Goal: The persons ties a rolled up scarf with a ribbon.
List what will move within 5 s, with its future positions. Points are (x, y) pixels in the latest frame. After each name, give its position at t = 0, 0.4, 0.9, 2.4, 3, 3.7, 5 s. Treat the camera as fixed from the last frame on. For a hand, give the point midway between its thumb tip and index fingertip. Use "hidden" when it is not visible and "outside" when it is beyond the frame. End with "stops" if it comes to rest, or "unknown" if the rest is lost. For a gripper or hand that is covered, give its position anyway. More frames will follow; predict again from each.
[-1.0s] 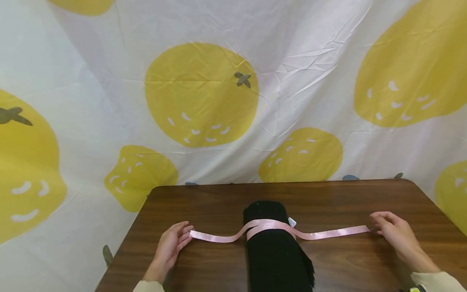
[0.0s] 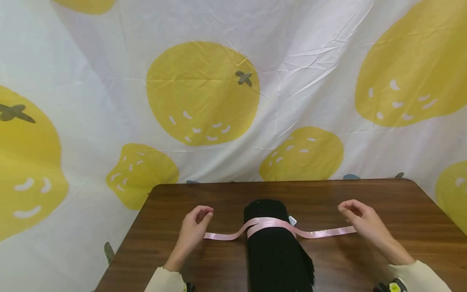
left hand: (217, 209) (241, 210) (259, 214) (260, 215) (256, 215) (253, 221) (248, 231)
right hand: (335, 204) (314, 205) (290, 213) (281, 221) (282, 223) (284, 223) (299, 232)

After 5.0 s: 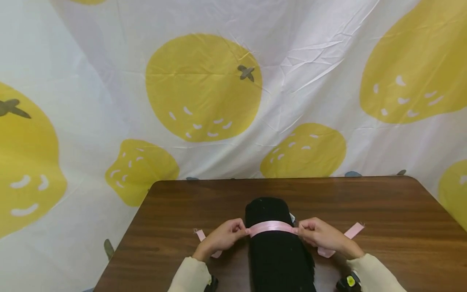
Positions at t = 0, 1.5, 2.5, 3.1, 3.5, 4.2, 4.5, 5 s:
left hand: (249, 229) (250, 230) (247, 221) (248, 217) (247, 216) (246, 204) (247, 202) (251, 199)
right hand: (301, 230) (297, 229) (301, 220) (301, 220) (300, 217) (295, 207) (296, 202) (296, 198)

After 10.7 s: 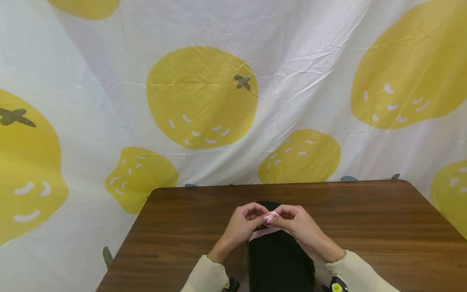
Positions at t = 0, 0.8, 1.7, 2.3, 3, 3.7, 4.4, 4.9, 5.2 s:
left hand: (270, 212) (269, 214) (270, 211) (268, 210) (267, 210) (257, 214) (254, 217) (251, 219) (249, 221)
right hand: (269, 215) (273, 202) (281, 217) (278, 218) (286, 214) (287, 215) (292, 215) (296, 215) (298, 215)

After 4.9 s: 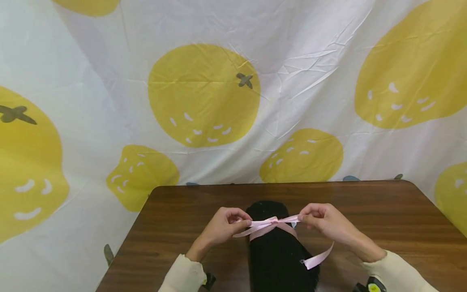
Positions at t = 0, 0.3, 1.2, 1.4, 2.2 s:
left hand: (253, 218) (251, 220) (243, 225) (242, 227) (242, 234)
right hand: (298, 215) (300, 215) (304, 223) (305, 226) (301, 231)

